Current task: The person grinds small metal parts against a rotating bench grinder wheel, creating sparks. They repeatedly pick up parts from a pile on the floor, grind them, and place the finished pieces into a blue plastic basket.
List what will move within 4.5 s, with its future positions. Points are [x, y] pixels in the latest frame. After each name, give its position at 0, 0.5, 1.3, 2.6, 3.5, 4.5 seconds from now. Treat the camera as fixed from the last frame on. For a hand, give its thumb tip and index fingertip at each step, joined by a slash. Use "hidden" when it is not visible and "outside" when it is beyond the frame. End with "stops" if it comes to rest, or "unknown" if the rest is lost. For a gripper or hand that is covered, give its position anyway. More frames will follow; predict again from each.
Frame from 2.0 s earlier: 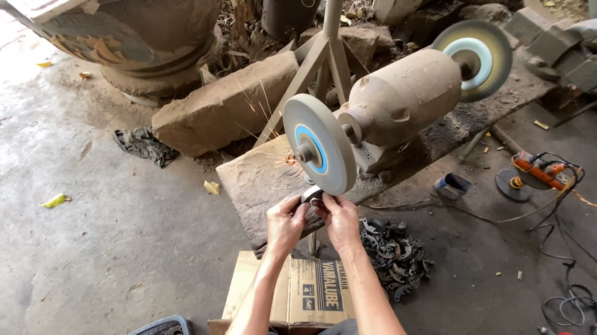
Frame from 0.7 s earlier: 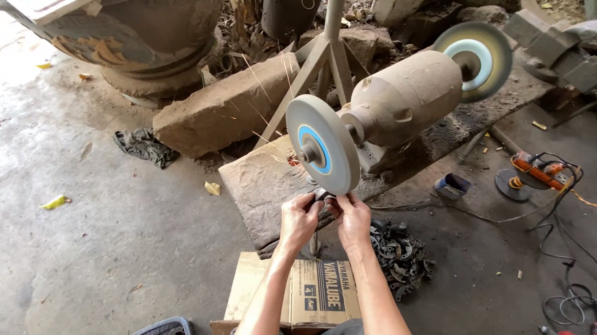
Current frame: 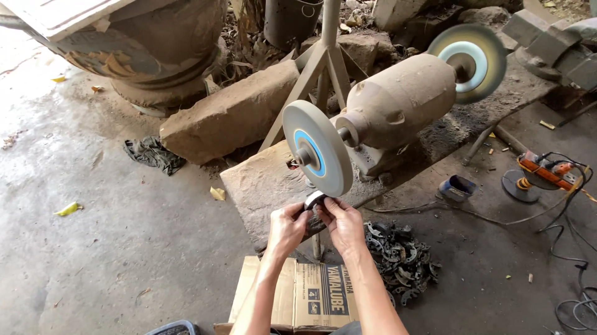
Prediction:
curved metal clutch shoe: [313, 198] [306, 195] [307, 195] [326, 200] [313, 202] [319, 199]
left hand: [309, 214]/[310, 205] [298, 211]/[300, 202] [301, 211]/[299, 203] [316, 204]/[317, 202] [308, 221]/[312, 220] [315, 207]/[314, 199]
right hand: [329, 198]/[328, 197] [317, 196]/[317, 194] [318, 197]/[317, 195] [337, 203]/[337, 206] [319, 201]/[320, 200] [338, 197]/[337, 196]

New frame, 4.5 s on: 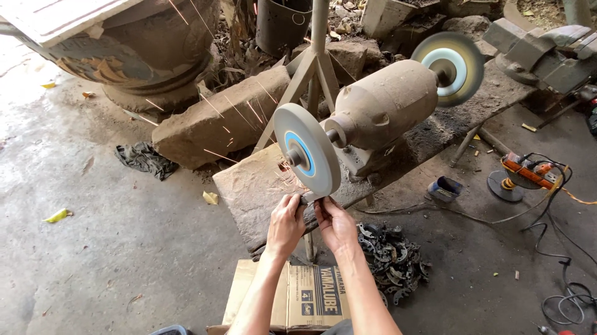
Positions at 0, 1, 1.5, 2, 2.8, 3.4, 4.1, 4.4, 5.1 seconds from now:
curved metal clutch shoe: [309, 198] [273, 265] outside [257, 308] [303, 200] [297, 196] [302, 197] [287, 199] [298, 197]
left hand: [305, 206]/[304, 199] [269, 301]/[271, 282] outside outside/[258, 320] [301, 216]/[301, 210] [294, 210]/[294, 203] [302, 208]/[302, 199] [281, 215]/[279, 205] [297, 210]/[296, 200]
right hand: [327, 197]/[327, 196] [283, 253]/[277, 255] [241, 323]/[233, 320] [269, 297]/[261, 291] [316, 202]/[317, 201] [309, 199]/[310, 196] [317, 199]/[319, 199] [297, 201]/[297, 199] [311, 198]/[312, 198]

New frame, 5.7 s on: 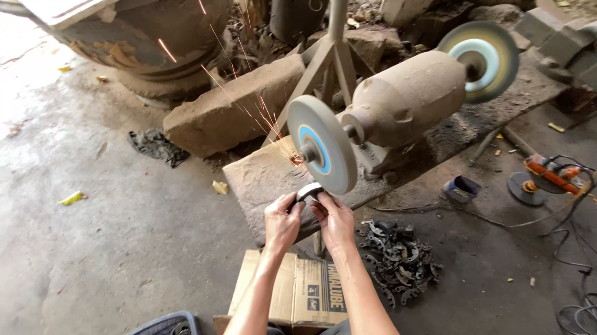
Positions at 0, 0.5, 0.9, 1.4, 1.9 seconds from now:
curved metal clutch shoe: [309, 191] [328, 195] [317, 196] [268, 249] outside
left hand: [303, 203]/[300, 192] [317, 203]/[320, 206] [313, 207]/[320, 209] [263, 276]/[267, 258] outside
right hand: [320, 195]/[322, 194] [339, 198]/[339, 199] [330, 193]/[332, 196] [287, 236]/[285, 233] [355, 283]/[349, 271]

